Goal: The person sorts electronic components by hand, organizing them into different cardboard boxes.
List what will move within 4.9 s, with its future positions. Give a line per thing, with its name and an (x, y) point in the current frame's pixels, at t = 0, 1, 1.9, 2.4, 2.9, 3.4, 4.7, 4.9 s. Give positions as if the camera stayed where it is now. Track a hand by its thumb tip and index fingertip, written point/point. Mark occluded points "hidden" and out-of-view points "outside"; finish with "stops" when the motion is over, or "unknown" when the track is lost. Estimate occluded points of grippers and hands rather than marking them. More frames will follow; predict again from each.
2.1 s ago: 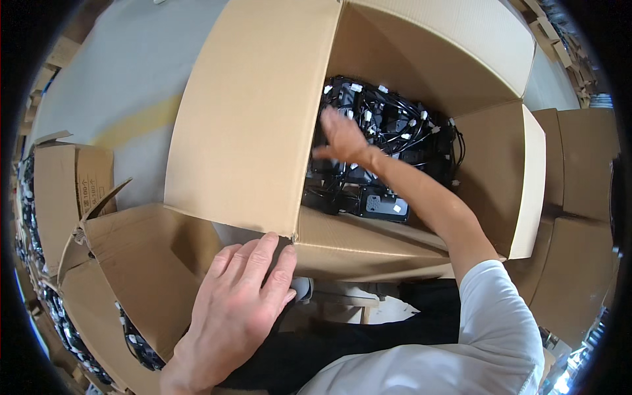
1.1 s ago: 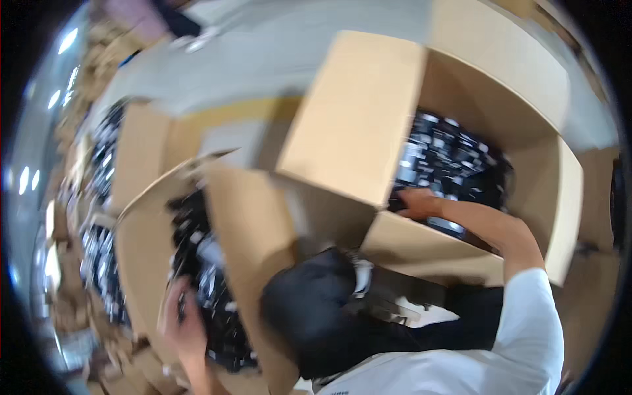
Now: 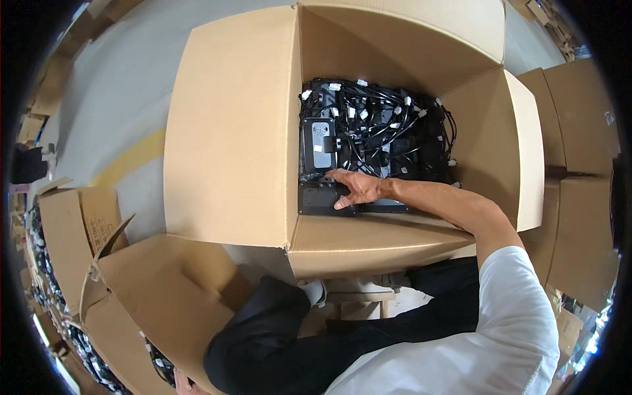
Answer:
black display unit with cables: hidden (179, 362) outside outside outside (538, 322) (418, 198) (420, 196)
left hand: (197, 367)/(187, 359) (210, 358)/(196, 351) outside unknown
right hand: (335, 203)/(325, 178) (410, 200)/(401, 183) (369, 272)/(358, 251) outside outside (605, 277)/(588, 205) (431, 205)/(428, 186) (433, 208)/(428, 191)

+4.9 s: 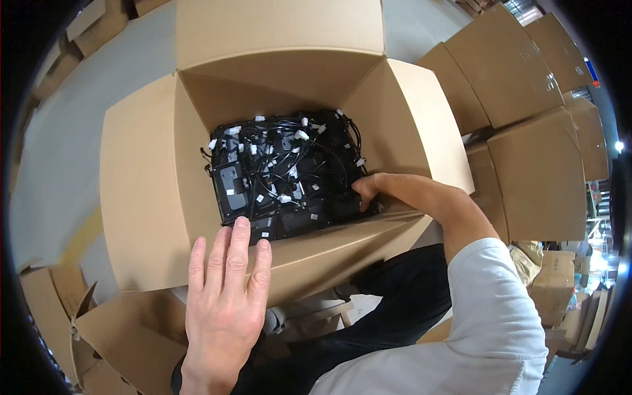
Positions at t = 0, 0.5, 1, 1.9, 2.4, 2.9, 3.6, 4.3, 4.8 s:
left hand: (250, 276)/(258, 246) (247, 275)/(254, 244) (253, 282)/(260, 252) (265, 305)/(265, 259) (266, 295)/(272, 263) (263, 274)/(260, 264) outside unknown
right hand: (361, 212)/(353, 199) (369, 206)/(356, 195) (361, 208)/(355, 196) (360, 214)/(354, 199) (363, 200)/(356, 185) (362, 178)/(354, 165) (371, 193)/(371, 187) (290, 269)/(282, 251) unknown

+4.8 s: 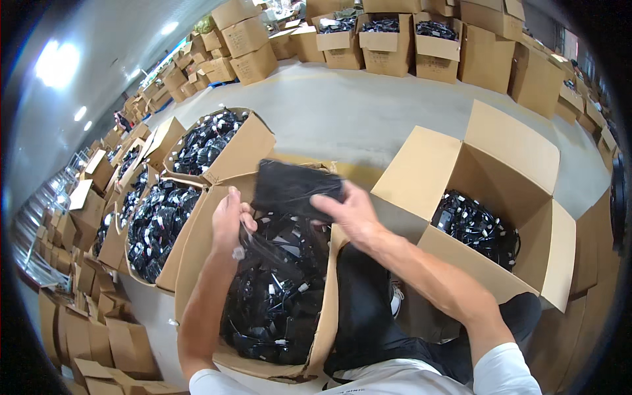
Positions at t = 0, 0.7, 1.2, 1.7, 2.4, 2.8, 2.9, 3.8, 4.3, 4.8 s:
black display unit with cables: (297, 190) (301, 223) (393, 173) (496, 181) (512, 228) (505, 230) (514, 237) (513, 231) stops
black display unit with cables: hidden hidden hidden hidden hidden hidden hidden (280, 284) (338, 217) (405, 232)
left hand: (233, 187)/(243, 193) (229, 178)/(254, 173) (300, 137)/(318, 124) (496, 188)/(487, 178) (514, 235)/(508, 232) (506, 232)/(496, 234) (510, 231)/(499, 235) (286, 275)/(274, 271) (335, 231)/(334, 208) (291, 216)/(288, 213)
right hand: (315, 196)/(316, 185) (313, 252)/(327, 207) (410, 189)/(439, 143) (526, 184)/(510, 169) (509, 271)/(517, 265) (505, 271)/(510, 262) (506, 275)/(510, 269) (513, 254)/(513, 248) (347, 247)/(347, 212) (424, 228)/(428, 208)

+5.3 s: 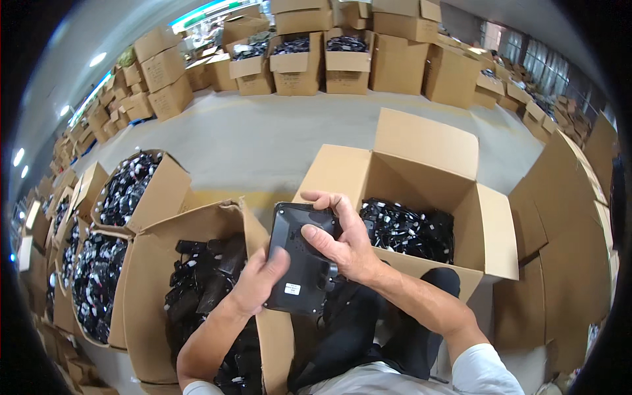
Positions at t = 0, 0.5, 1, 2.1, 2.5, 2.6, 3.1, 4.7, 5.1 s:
black display unit with cables: (301, 259) (397, 177) (411, 207) (427, 214) (433, 214) stops
black display unit with cables: (296, 261) (390, 181) (409, 210) (426, 216) hidden hidden hidden hidden hidden
black display unit with cables: hidden hidden hidden hidden hidden hidden hidden (223, 282) (346, 136)
left hand: (287, 251)/(299, 238) (391, 173)/(384, 169) (414, 204)/(410, 205) (427, 218)/(413, 215) (360, 167)/(353, 162) (288, 171)/(281, 168) (210, 312)/(205, 297) (221, 319)/(207, 276) (228, 236)/(226, 231)
right hand: (309, 228)/(316, 205) (426, 229)/(413, 207) (433, 239)/(433, 234) (428, 233)/(432, 214) (427, 233)/(434, 217) (433, 229)/(438, 214) (436, 233)/(438, 220) (236, 272)/(235, 262) (371, 160)/(349, 157)

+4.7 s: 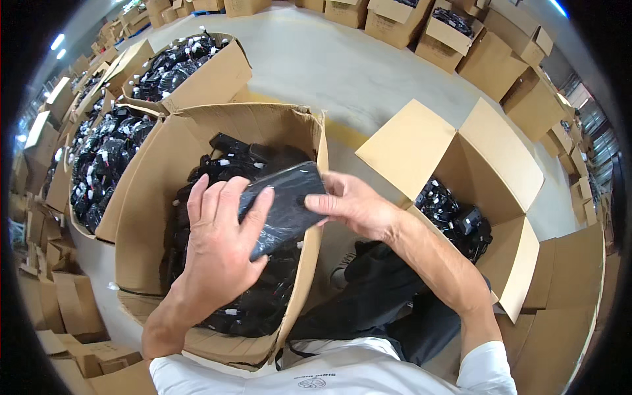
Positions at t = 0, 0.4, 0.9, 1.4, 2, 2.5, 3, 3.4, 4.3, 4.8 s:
black display unit with cables: (281, 207) (495, 115) (478, 177) (420, 183) (530, 172) (471, 188) (457, 183) (455, 204) (461, 209) (461, 209)
black display unit with cables: hidden hidden (258, 159) (421, 172) (532, 168) (468, 190) (454, 185) (452, 205) hidden hidden
left hand: (256, 253)/(264, 193) (287, 148)/(285, 142) (254, 157)/(250, 149) (379, 153)/(369, 125) (519, 185)/(505, 145) (473, 191)/(464, 191) (458, 178)/(454, 185) (452, 203)/(446, 206) (312, 102)/(307, 106) (247, 210)/(240, 195)
right hand: (305, 201)/(297, 184) (508, 153)/(488, 137) (508, 188)/(497, 178) (460, 203)/(446, 178) (545, 189)/(550, 154) (470, 216)/(467, 220) (450, 215)/(457, 208) (463, 235)/(466, 223) (464, 262)/(467, 250) (470, 238)/(471, 224)

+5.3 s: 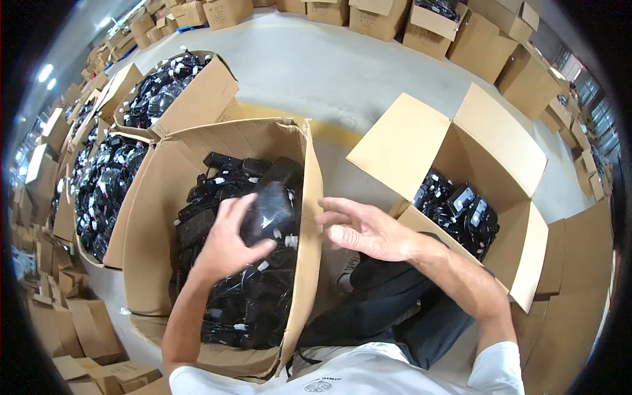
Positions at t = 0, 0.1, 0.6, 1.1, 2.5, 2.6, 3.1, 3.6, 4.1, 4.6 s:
black display unit with cables: (268, 215) (321, 228) (468, 185) (426, 157) (516, 173) (509, 185) (484, 159) (439, 180) (437, 187) (450, 191)
black display unit with cables: (282, 175) (282, 175) (268, 182) (266, 159) (507, 168) (504, 182) (486, 161) (441, 181) (437, 188) hidden
left hand: (268, 245)/(254, 200) (306, 261)/(300, 197) (283, 198)/(272, 191) (262, 179)/(259, 157) (445, 181)/(413, 115) (470, 189)/(446, 142) (483, 161)/(476, 155) (439, 180)/(436, 177) (434, 181)/(422, 173) (440, 133)/(437, 120)
right hand: (331, 235)/(319, 212) (324, 223)/(317, 208) (501, 198)/(490, 189) (432, 197)/(452, 163) (540, 136)/(484, 85) (535, 129)/(486, 96) (485, 211)/(480, 205) (448, 213)/(452, 201) (449, 207)/(452, 193) (450, 215)/(455, 196)

